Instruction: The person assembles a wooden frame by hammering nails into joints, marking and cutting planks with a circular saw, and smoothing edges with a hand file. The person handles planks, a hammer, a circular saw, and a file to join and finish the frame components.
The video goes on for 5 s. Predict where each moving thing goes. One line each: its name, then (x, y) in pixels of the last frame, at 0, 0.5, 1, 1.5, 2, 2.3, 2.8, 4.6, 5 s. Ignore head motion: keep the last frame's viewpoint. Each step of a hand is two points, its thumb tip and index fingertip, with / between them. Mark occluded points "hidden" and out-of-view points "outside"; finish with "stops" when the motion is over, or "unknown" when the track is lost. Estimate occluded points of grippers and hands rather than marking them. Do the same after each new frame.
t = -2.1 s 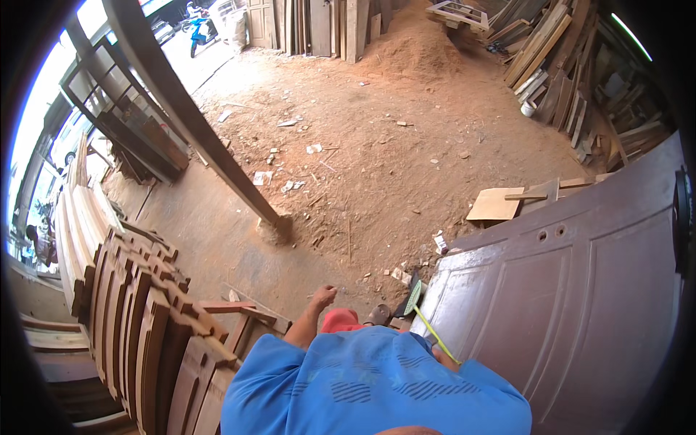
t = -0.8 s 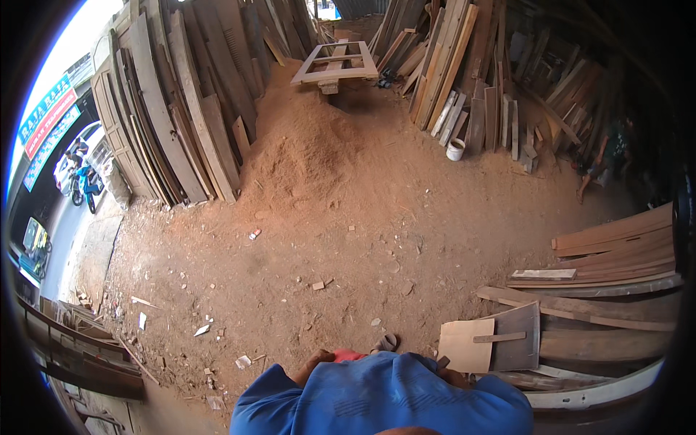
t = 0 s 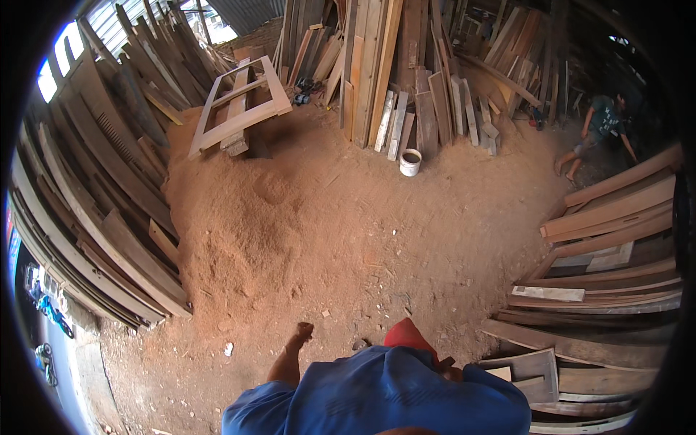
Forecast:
dark square-headed hammer: (446, 364) (429, 260) (393, 168) (367, 124) (348, 94) (295, 74) (254, 96) (262, 100) (262, 103)
left hand: (312, 327)/(311, 331) (325, 275)/(322, 278) (307, 204)/(309, 208) (267, 128)/(270, 135) (269, 128)/(273, 134) (271, 126)/(276, 131) (280, 118)/(280, 122) (230, 150)/(229, 152) (264, 128)/(268, 137)
right hand: (430, 365)/(432, 367) (426, 269)/(430, 271) (389, 171)/(390, 174) (368, 141)/(371, 144) (338, 97)/(340, 98) (291, 77)/(291, 80) (252, 97)/(247, 105) (265, 100)/(258, 110) (265, 102)/(263, 109)

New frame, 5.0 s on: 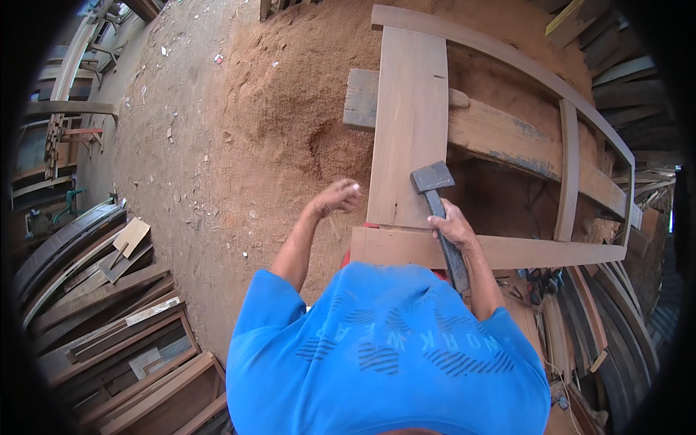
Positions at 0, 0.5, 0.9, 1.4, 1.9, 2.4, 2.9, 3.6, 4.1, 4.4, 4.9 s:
dark square-headed hammer: (438, 212) (451, 205) (447, 221) (446, 222) (405, 177) (390, 212) (434, 183) (413, 153) (413, 153) (413, 153) hidden
left hand: (358, 186)/(358, 185) (373, 208)/(376, 213) (369, 203)/(373, 209) (371, 216)/(371, 214) (369, 246)/(372, 235) (370, 250)/(373, 237) (367, 224)/(365, 216) (362, 199)/(364, 205) (413, 159)/(409, 149) (527, 271)/(524, 272) (552, 264)/(548, 259)
right hand: (431, 219)/(431, 205) (443, 212)/(443, 194) (439, 228)/(443, 210) (438, 230)/(440, 213) (396, 184)/(391, 157) (383, 223)/(372, 195) (424, 184)/(430, 158) (406, 168)/(413, 152) (524, 262)/(525, 255) (520, 284)/(530, 270) (542, 289)/(550, 279)

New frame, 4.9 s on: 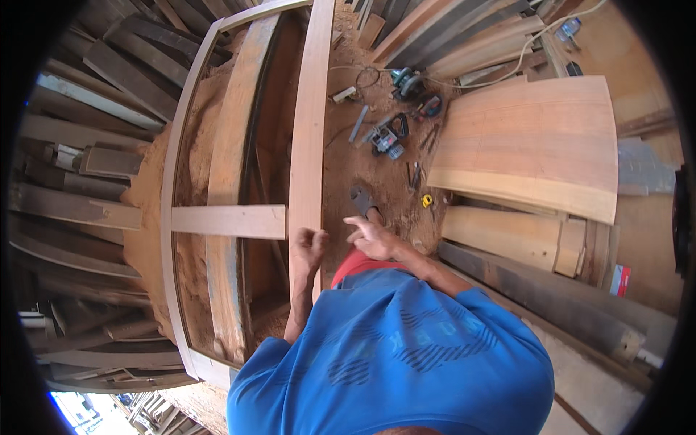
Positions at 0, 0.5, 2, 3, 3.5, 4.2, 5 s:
black pencil: hidden hidden (418, 98) outside outside outside (258, 200)
left hand: (322, 233)/(318, 237) (265, 241)/(274, 249) (275, 252)/(281, 269) (305, 254)/(280, 283) (305, 261)/(287, 286) (307, 265)/(298, 281) (340, 227)/(313, 233)
right hand: (358, 242)/(349, 219) (431, 194)/(432, 198) (414, 103)/(420, 108) outside outside outside (252, 210)/(252, 213)

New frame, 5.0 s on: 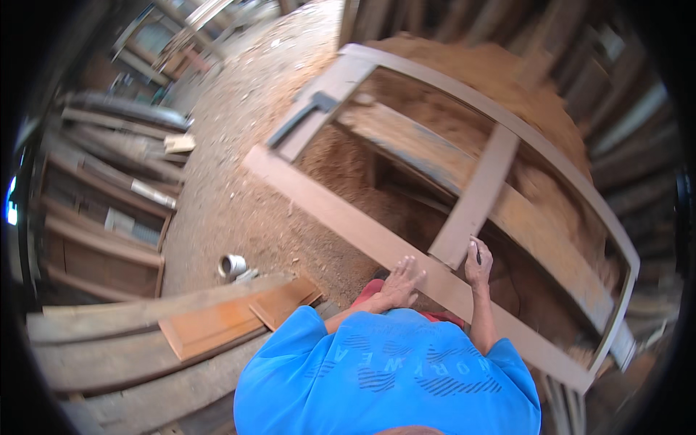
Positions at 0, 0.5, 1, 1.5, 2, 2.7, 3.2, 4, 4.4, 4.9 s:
dark square-headed hammer: (301, 119) (301, 119) (301, 119) (301, 119) (301, 119) (301, 119) (311, 117) (412, 238) (456, 274) (501, 271)
black pencil: (477, 252) (364, 190) (296, 149) (305, 148) (285, 174) (361, 242) hidden hidden hidden hidden
left hand: (412, 297)/(421, 273) (331, 265)/(322, 251) (315, 248)/(310, 239) (283, 210)/(277, 211) (269, 176)/(275, 177) (278, 141)/(273, 132) (301, 135)/(301, 123) (370, 261)/(381, 246) (402, 232)/(403, 219) (441, 260)/(429, 251)
right hand: (473, 243)/(471, 238) (356, 188)/(357, 187) (291, 148)/(293, 147) (300, 146)/(303, 146) (280, 169)/(284, 170) (362, 235)/(355, 236) (358, 319)/(351, 317) (420, 227)/(418, 229) (467, 259)/(464, 262) (493, 270)/(494, 276)

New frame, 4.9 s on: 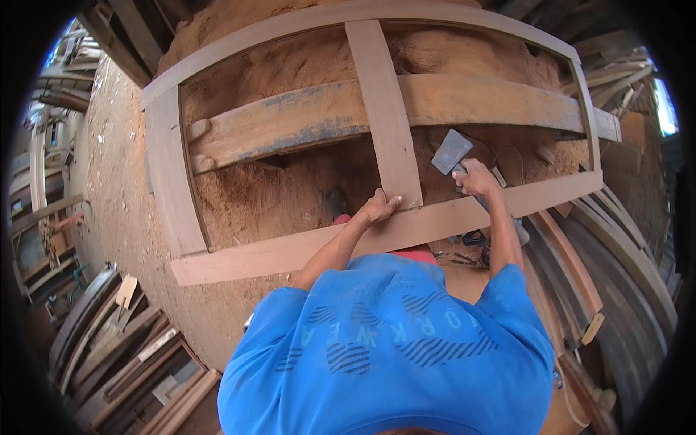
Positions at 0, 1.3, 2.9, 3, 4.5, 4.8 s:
right hand: (456, 174)/(460, 178) (461, 193)/(465, 193) (459, 182)/(461, 183) (458, 180)/(460, 180) (464, 192)/(467, 192) (465, 194)/(466, 190)

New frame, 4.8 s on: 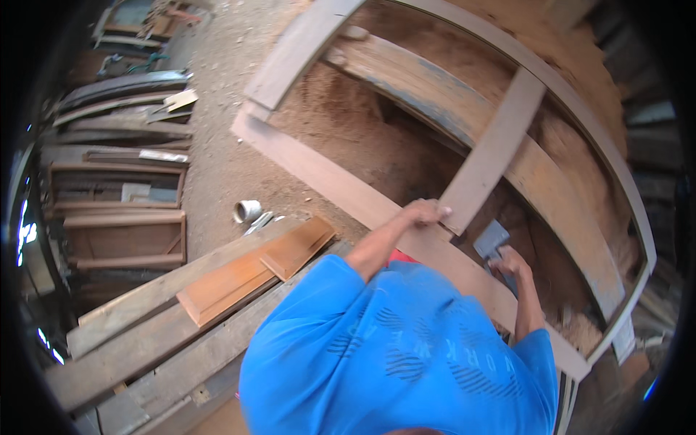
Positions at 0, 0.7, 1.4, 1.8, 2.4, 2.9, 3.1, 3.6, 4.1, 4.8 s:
dark square-headed hammer: (500, 257) (478, 272) (485, 266) (487, 262) (490, 261) (498, 251) (501, 245) (497, 234) (510, 235) (474, 342)
long pale wooden side plank: (430, 246) (429, 255) (419, 247) (425, 244) (425, 241) (433, 228) (443, 221) (472, 239) (477, 239) (500, 255)
left hand: (450, 210)/(434, 216) (445, 209)/(435, 208) (447, 214)/(437, 194) (446, 214)/(438, 200) (443, 208)/(436, 199) (440, 207)/(437, 197) (432, 199)/(429, 188) (459, 178)/(438, 166) (460, 175)/(444, 165) (452, 158)/(443, 142)
right hand: (490, 266)/(493, 264) (465, 269)/(471, 259) (471, 270)/(477, 259) (474, 269)/(480, 261) (475, 268)/(484, 258) (483, 259)/(490, 250) (481, 248)/(488, 242) (487, 235)/(495, 232) (499, 235)/(510, 236) (483, 334)/(480, 333)

